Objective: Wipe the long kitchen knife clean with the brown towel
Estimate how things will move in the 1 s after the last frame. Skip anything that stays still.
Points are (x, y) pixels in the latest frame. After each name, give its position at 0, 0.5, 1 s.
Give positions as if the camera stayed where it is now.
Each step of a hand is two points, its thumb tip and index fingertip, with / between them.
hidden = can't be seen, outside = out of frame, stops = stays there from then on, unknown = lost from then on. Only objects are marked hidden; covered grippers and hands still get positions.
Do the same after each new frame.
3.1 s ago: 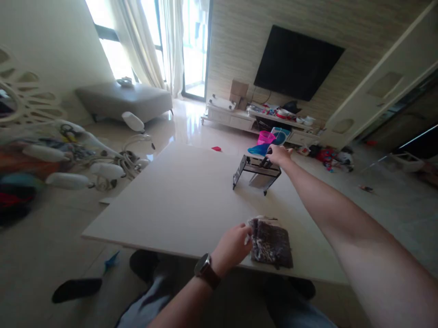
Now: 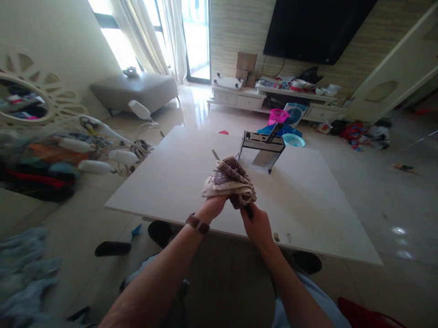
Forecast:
brown towel: hidden (227, 180) (204, 169)
long thin black-handled knife: (233, 184) (230, 185) (225, 191)

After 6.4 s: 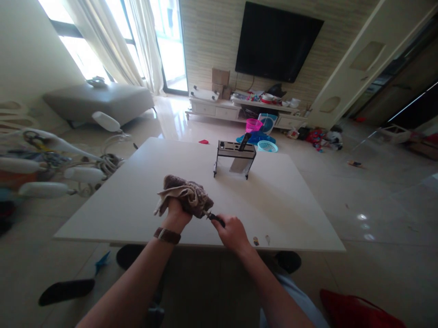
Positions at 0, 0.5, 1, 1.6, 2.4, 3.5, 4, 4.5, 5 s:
brown towel: (185, 196) (178, 193) (194, 201) (194, 201) (193, 202) (162, 189) (167, 190) (188, 198) (181, 194)
long thin black-handled knife: (199, 210) (202, 209) (201, 206) (201, 208) (201, 209) (191, 207) (195, 207) stops
left hand: (174, 180)/(188, 183) (165, 176)/(180, 182) (185, 186)/(196, 187) (186, 188)/(196, 189) (183, 186)/(195, 187) (145, 175)/(160, 178) (155, 177)/(165, 177) (180, 185)/(186, 187) (172, 181)/(178, 183)

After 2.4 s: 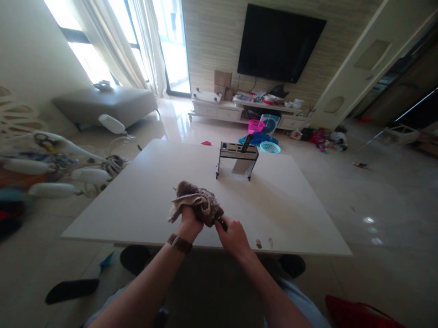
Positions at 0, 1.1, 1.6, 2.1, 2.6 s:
brown towel: (197, 203) (167, 190) (172, 191) (192, 199) (185, 195)
long thin black-handled knife: (205, 210) (195, 208) (199, 207) stops
left hand: (188, 187)/(200, 189) (151, 176)/(165, 179) (161, 178)/(170, 179) (184, 186)/(191, 188) (177, 182)/(183, 184)

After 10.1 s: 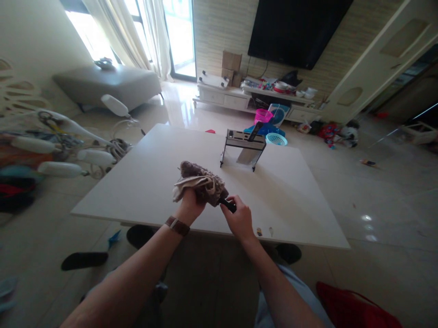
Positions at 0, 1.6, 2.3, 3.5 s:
brown towel: (201, 183) (202, 185) (206, 182) (169, 169)
left hand: (204, 180)/(204, 173) (205, 185)/(205, 179) (216, 184)/(212, 179) (175, 165)/(175, 159)
right hand: (223, 204)/(226, 201) (230, 199)/(229, 202) (228, 200)/(228, 200) (231, 203)/(234, 203)

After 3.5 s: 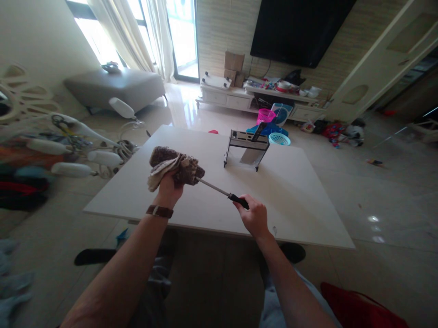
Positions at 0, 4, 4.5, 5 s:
brown towel: (175, 169) hidden (184, 176) (190, 179)

